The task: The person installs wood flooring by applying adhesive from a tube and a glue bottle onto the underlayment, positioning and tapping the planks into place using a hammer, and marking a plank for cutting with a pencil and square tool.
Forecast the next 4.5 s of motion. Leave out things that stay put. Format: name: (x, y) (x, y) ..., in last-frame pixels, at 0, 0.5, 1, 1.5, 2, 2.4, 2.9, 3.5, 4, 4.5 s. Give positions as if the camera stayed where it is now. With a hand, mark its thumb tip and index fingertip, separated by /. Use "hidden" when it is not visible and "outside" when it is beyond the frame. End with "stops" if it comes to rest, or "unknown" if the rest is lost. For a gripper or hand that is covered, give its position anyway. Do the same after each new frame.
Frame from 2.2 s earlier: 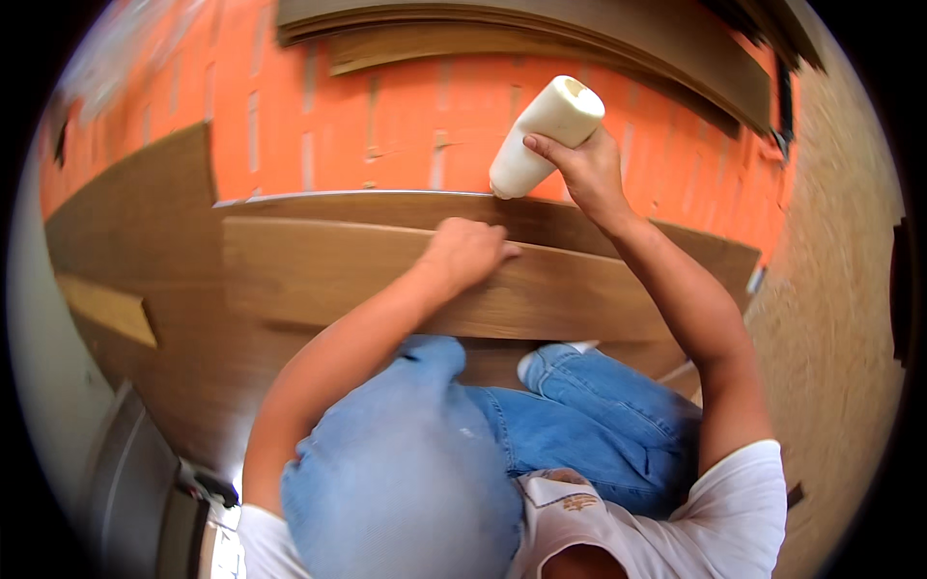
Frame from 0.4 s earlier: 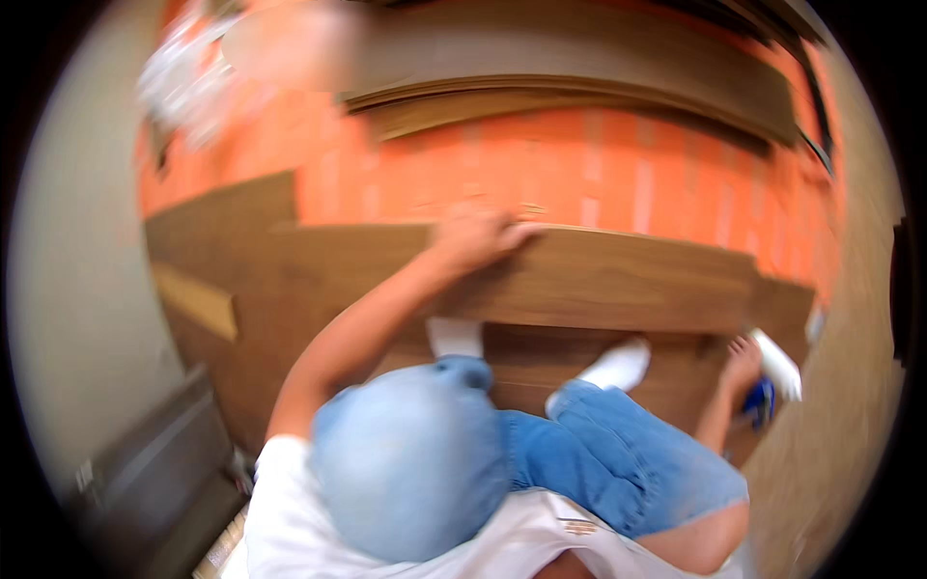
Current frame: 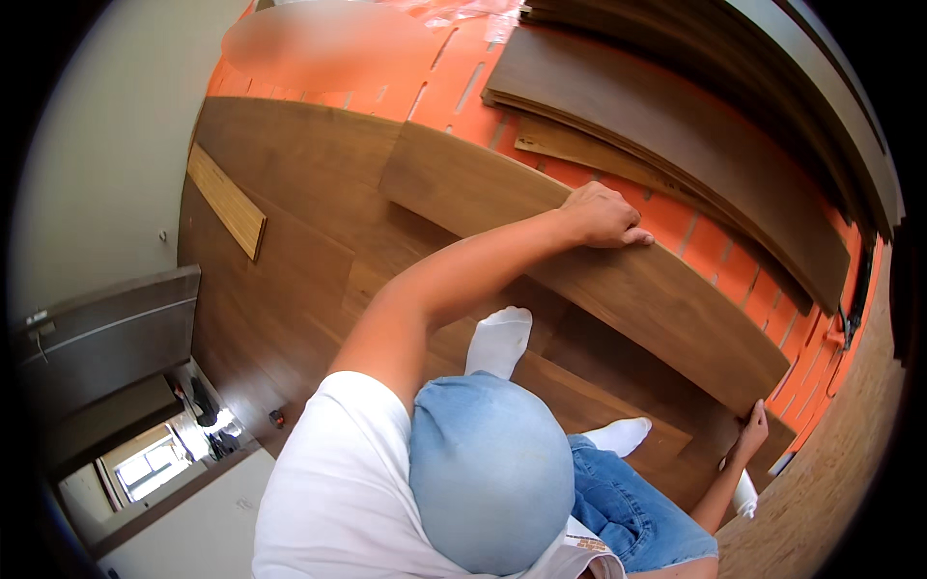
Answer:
long brown floor plank: (587, 268) (584, 258) (586, 258) (579, 259) (591, 273) (588, 281) (588, 277) (575, 251) (552, 237) (553, 250)
left hand: (650, 242)/(620, 232) (635, 220)/(608, 214) (634, 218)/(607, 213) (623, 205)/(612, 201) (598, 226)/(597, 216) (590, 229)/(595, 212) (590, 229)/(595, 210) (505, 207)/(515, 188) (439, 144)/(441, 136) (444, 150)/(443, 147)
right hand: (761, 401)/(750, 400) (762, 384)/(749, 391) (767, 375)/(753, 384) (764, 372)/(750, 388) (746, 374)/(748, 399) (738, 379)/(736, 399) (735, 381)/(736, 398) (679, 322)/(682, 321) (480, 175)/(486, 159) (480, 176)/(488, 160)

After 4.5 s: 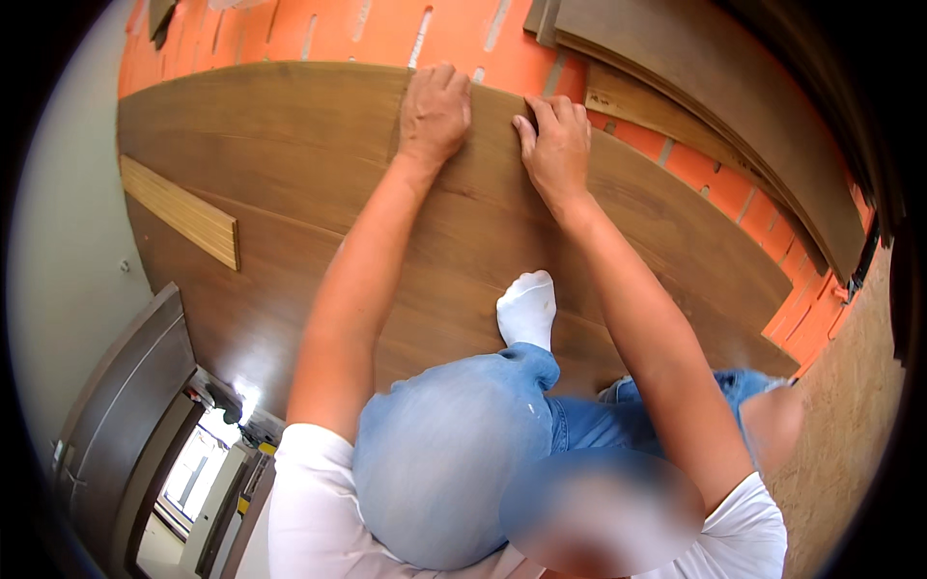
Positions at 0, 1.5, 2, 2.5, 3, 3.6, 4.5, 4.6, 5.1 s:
white glue bottle: (763, 419) (763, 419) (763, 419) (763, 419) (757, 408) (709, 476) stops
long brown floor plank: (594, 188) (627, 202) (618, 183) (668, 181) stops
left hand: (466, 87)/(464, 83) (513, 141)/(522, 108) (504, 129)/(512, 97) (628, 192)/(657, 183) (658, 128)/(662, 121) (786, 236)/(781, 218) (767, 229)/(740, 213) (746, 209)/(728, 187) (851, 331)/(853, 311)
right hand: (522, 121)/(533, 101) (624, 262)/(616, 231) (644, 319)/(641, 298) (737, 389)/(745, 377) (746, 388)/(751, 393) (713, 458)/(705, 464) (674, 438)/(674, 441) (670, 440)/(672, 442) (671, 434)/(676, 435)

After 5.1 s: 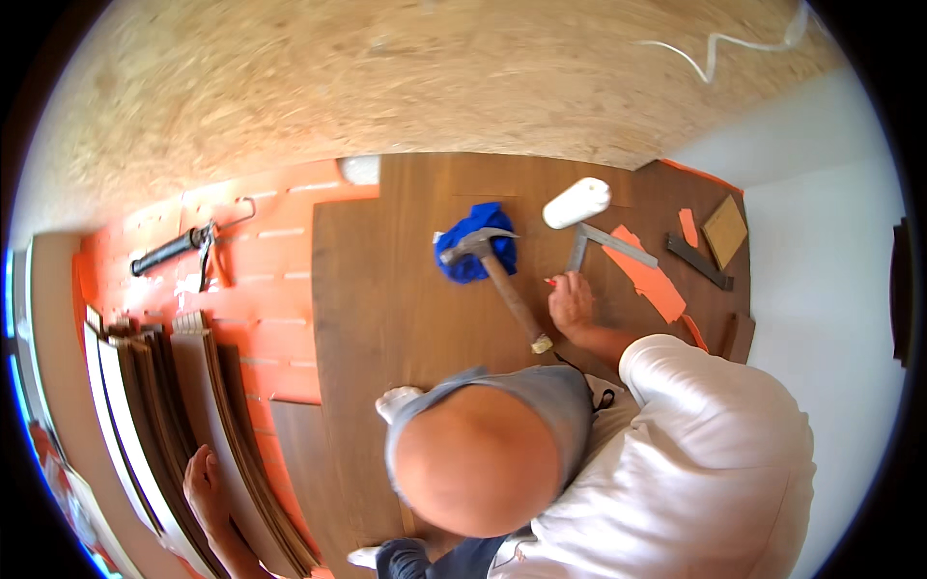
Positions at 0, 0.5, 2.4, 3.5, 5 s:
red pencil: (553, 282) (572, 292) (604, 333) (372, 191) (401, 179)
short plank offcut: (724, 232) (724, 232) (496, 278) (364, 221) (352, 217)
left hand: (207, 457)/(204, 451) (285, 415)/(286, 396) (380, 377)/(373, 361) (321, 247)/(328, 254) (315, 238)/(317, 236)
right hand: (558, 290)/(557, 280) (549, 286)/(549, 285) (604, 282)/(560, 295) (375, 199)/(393, 213) (386, 190)/(390, 191)

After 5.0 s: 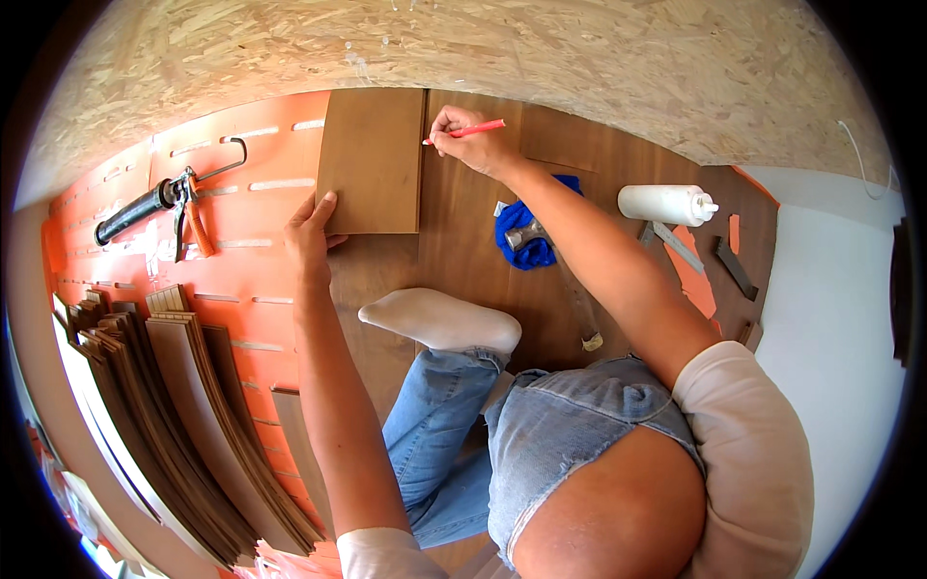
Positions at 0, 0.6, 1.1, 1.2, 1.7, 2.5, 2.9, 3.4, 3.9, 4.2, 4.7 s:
red pencil: (468, 130) (468, 131) (469, 129) (468, 128) (482, 136) (615, 315) (720, 402) (695, 421) (705, 424) (717, 430) (761, 431)
short plank offcut: (372, 161) (371, 160) (371, 159) (371, 160) (368, 166) hidden hidden hidden hidden hidden (319, 295)
medium-length brown floor plank: hidden hidden hidden hidden hidden (762, 421) (733, 410) (712, 389) (713, 403) (720, 404) (765, 396)
right hand: (431, 137)/(436, 139) (431, 137)/(437, 139) (431, 130)/(433, 134) (432, 130)/(434, 135) (446, 133)/(444, 139) (605, 322)/(593, 313) (712, 397)/(720, 395) (686, 418)/(704, 414) (694, 422)/(716, 419) (705, 424)/(720, 426) (762, 421)/(771, 417)

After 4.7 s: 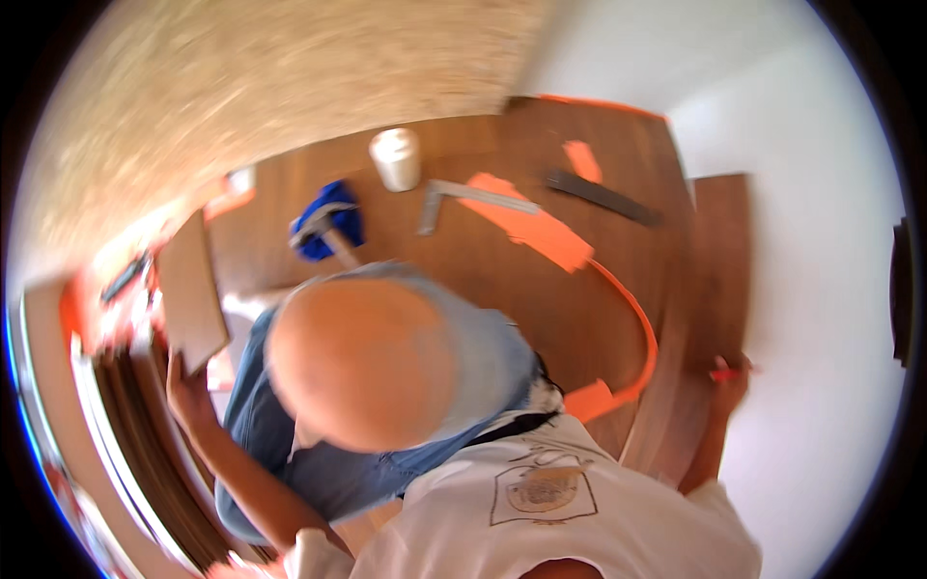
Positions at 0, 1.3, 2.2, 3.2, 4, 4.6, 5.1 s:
red pencil: (727, 372) (125, 326) (223, 277) (222, 307) (230, 309) (227, 297) (220, 353)
short plank offcut: (191, 294) (343, 527) (336, 520) hidden (264, 518) stops
medium-length brown floor plank: (710, 326) (127, 431) (208, 353) (193, 348) (197, 339) (196, 329) (199, 345)
left hand: (173, 357)/(178, 342) (381, 537)/(381, 533) (372, 526)/(374, 528) (247, 488)/(252, 481) (238, 446)/(239, 442) (235, 427)/(243, 434) (232, 418)/(240, 435)
right hand: (723, 359)/(736, 351) (111, 352)/(111, 337) (213, 297)/(215, 289) (212, 316)/(221, 311) (224, 318)/(230, 318) (220, 302)/(239, 287) (217, 366)/(219, 363)

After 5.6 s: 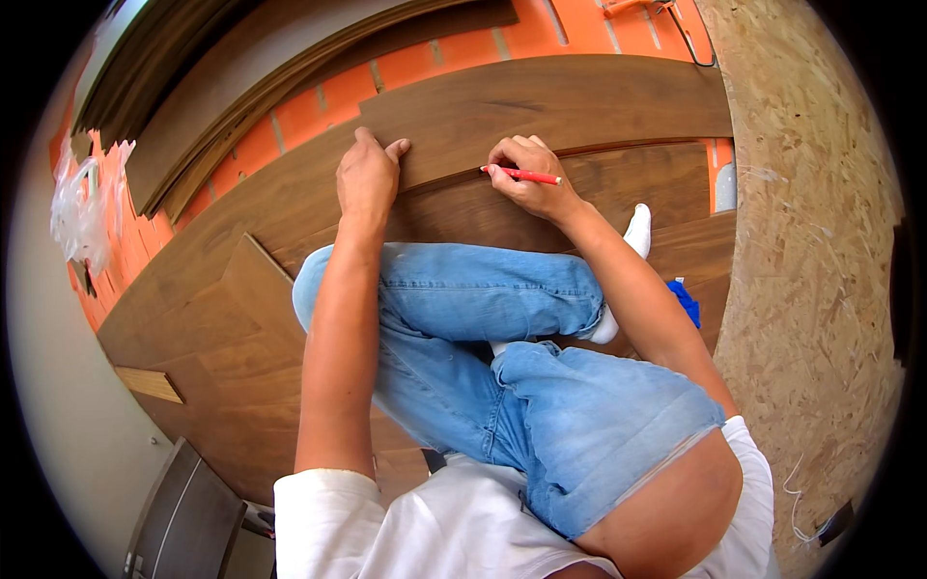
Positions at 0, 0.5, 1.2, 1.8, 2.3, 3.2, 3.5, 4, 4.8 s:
red pencil: (523, 175) (526, 167) (581, 230) (646, 397) (652, 400) (532, 216) (538, 221) (507, 202) (517, 180)
medium-length brown floor plank: (543, 109) (543, 105) (547, 89) (574, 91) (562, 106) stops
metal try square: (672, 400) (672, 400) (672, 400) (656, 381) (666, 371) (452, 106) stops
left hand: (405, 141)/(370, 148) (407, 139)/(371, 149) (365, 138)/(336, 133) (379, 146)/(373, 150) (399, 158)/(397, 155) (409, 79)/(413, 61) (408, 79)/(412, 62) (415, 80)/(412, 63) (419, 79)/(412, 63)
right hand: (496, 171)/(500, 168) (498, 163)/(501, 162) (572, 212)/(565, 195) (644, 397)/(656, 393) (646, 389)/(667, 374) (509, 209)/(515, 183) (518, 209)/(517, 185) (498, 196)/(500, 181) (512, 186)/(509, 183)

